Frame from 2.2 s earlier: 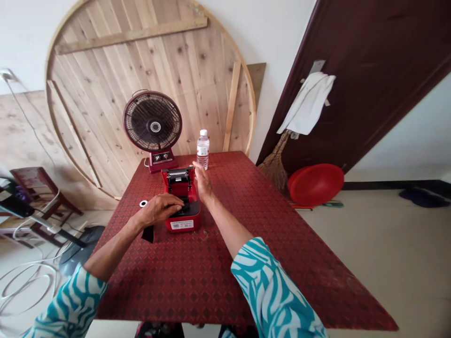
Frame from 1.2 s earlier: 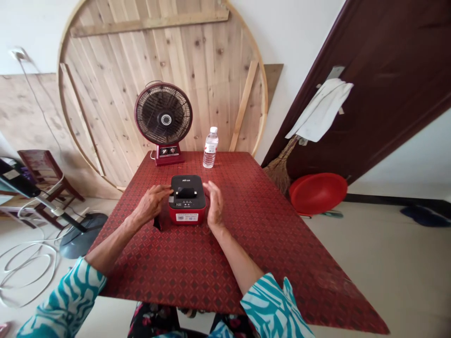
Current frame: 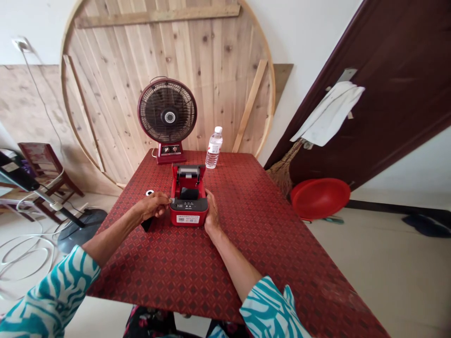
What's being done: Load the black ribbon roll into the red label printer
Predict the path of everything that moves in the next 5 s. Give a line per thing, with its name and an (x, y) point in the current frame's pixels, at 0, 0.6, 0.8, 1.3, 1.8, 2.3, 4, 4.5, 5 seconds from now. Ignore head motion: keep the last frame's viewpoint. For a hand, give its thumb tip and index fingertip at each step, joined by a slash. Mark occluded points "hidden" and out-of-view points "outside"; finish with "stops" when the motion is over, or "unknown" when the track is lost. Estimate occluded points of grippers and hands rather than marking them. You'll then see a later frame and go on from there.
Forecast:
black ribbon roll: (189, 193) (189, 193) (190, 193) (187, 194) (187, 192) (160, 173) (163, 188) stops
black ribbon roll: (150, 194) (150, 194) (150, 194) (150, 194) (150, 194) (150, 194) (150, 196) (185, 184) (187, 195)
left hand: (172, 202)/(167, 204) (179, 186)/(182, 187) (189, 193)/(194, 192) (185, 194)/(190, 193) (187, 194)/(187, 189) (164, 176)/(161, 169) (154, 204)/(153, 195) (181, 190)/(184, 180) (186, 196)/(193, 195)

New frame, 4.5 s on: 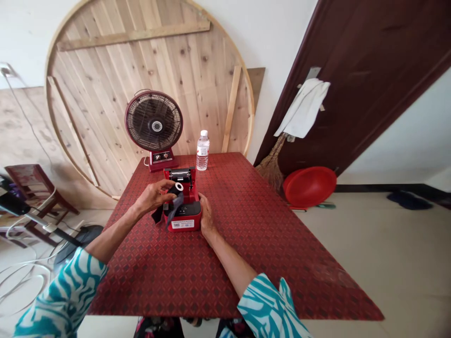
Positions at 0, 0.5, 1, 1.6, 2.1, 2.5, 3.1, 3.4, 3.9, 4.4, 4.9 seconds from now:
black ribbon roll: (177, 189) (180, 199) (183, 200) hidden hidden hidden (182, 201) (182, 201) (181, 198) (184, 192) (149, 208)
left hand: (173, 195)/(176, 185) (180, 200)/(187, 199) (179, 207)/(185, 206) (157, 201)/(168, 193) (160, 206)/(168, 201) (167, 205)/(164, 208) (168, 208)/(161, 210) (168, 205)/(161, 209) (181, 199)/(186, 202) (179, 194)/(185, 188) (153, 212)/(149, 205)

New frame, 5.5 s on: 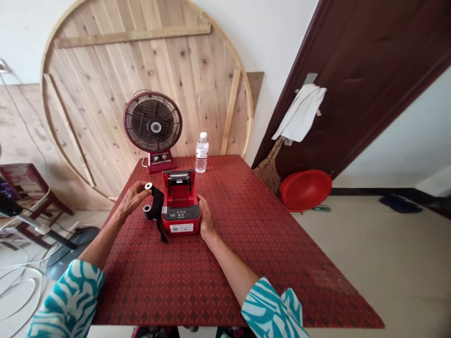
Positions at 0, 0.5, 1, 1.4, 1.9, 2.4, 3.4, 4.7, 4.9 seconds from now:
black ribbon roll: (151, 189) (181, 198) (184, 204) hidden hidden hidden (181, 202) (154, 197) (154, 196)
left hand: (153, 192)/(152, 189) (180, 199)/(184, 196) (185, 205)/(188, 205) (166, 209)/(175, 205) (156, 210)/(171, 204) (166, 207)/(162, 210) (171, 194)/(172, 193) (153, 197)/(153, 192) (153, 197)/(151, 191)
right hand: (201, 201)/(196, 195) (200, 201)/(195, 194) (203, 175)/(197, 170) (203, 198)/(195, 190) (205, 200)/(199, 193) (201, 200)/(195, 194) stops

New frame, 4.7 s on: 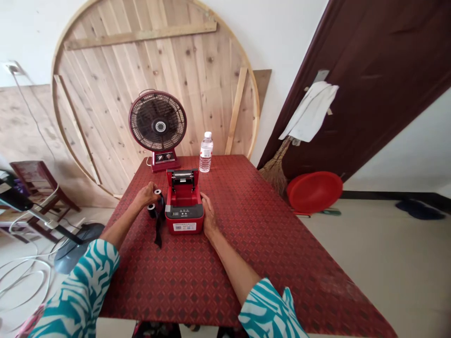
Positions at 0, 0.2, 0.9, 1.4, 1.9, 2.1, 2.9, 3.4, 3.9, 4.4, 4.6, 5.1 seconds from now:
black ribbon roll: (152, 210) (152, 210) (166, 189) (183, 200) (187, 202) hidden hidden hidden (184, 203) stops
left hand: (157, 195)/(157, 191) (157, 196)/(155, 189) (163, 200)/(165, 190) (180, 203)/(188, 204) (185, 207)/(190, 207) (164, 200)/(175, 194) (168, 205)/(167, 208) (170, 207)/(166, 206) (170, 208)/(165, 208) (182, 203)/(189, 203) (182, 204)/(188, 204) (181, 205)/(189, 199)
right hand: (204, 199)/(200, 193) (204, 200)/(200, 194) (204, 200)/(199, 193) (203, 199)/(199, 193) (205, 176)/(198, 170) (205, 196)/(199, 188) (205, 198)/(201, 193) stops

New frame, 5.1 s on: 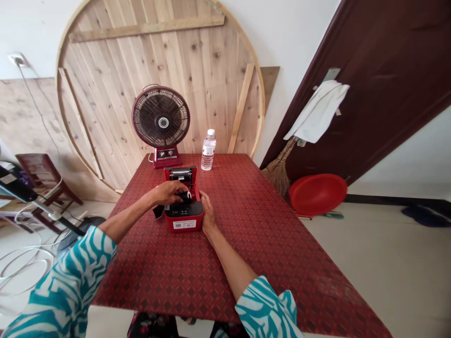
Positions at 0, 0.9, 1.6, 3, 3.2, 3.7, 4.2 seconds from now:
black ribbon roll: (158, 190) (158, 190) (158, 190) (182, 197) stops
black ribbon roll: (185, 196) (157, 202) (152, 205) stops
left hand: (181, 201)/(188, 196) (158, 200)/(158, 205) (157, 192)/(159, 184) (184, 192)/(186, 193) (175, 199)/(180, 197) (160, 201)/(168, 199) (158, 206)/(174, 198)
right hand: (203, 197)/(199, 191) (203, 197)/(199, 192) (206, 197)/(202, 192) (206, 194)/(201, 189) (208, 171)/(203, 166) (204, 200)/(196, 191) (203, 205)/(194, 195)

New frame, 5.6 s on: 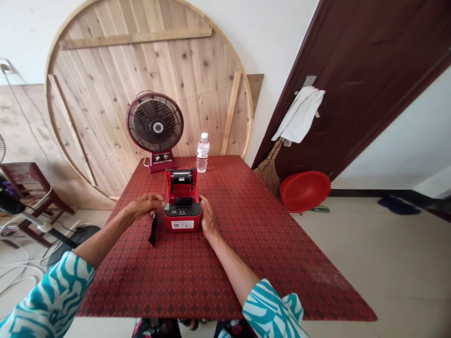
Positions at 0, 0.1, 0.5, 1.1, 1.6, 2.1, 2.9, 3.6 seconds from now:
black ribbon roll: (183, 201) (183, 201) (182, 198) (181, 186) (157, 194) stops
black ribbon roll: (152, 212) (152, 212) (152, 212) (152, 212) (152, 212) (151, 207) (183, 191) (182, 198)
left hand: (167, 203)/(163, 202) (167, 196)/(168, 196) (181, 198)/(187, 197) (176, 190)/(178, 185) (157, 196)/(156, 191) (152, 215)/(153, 208) (180, 195)/(182, 189) (182, 201)/(185, 197)

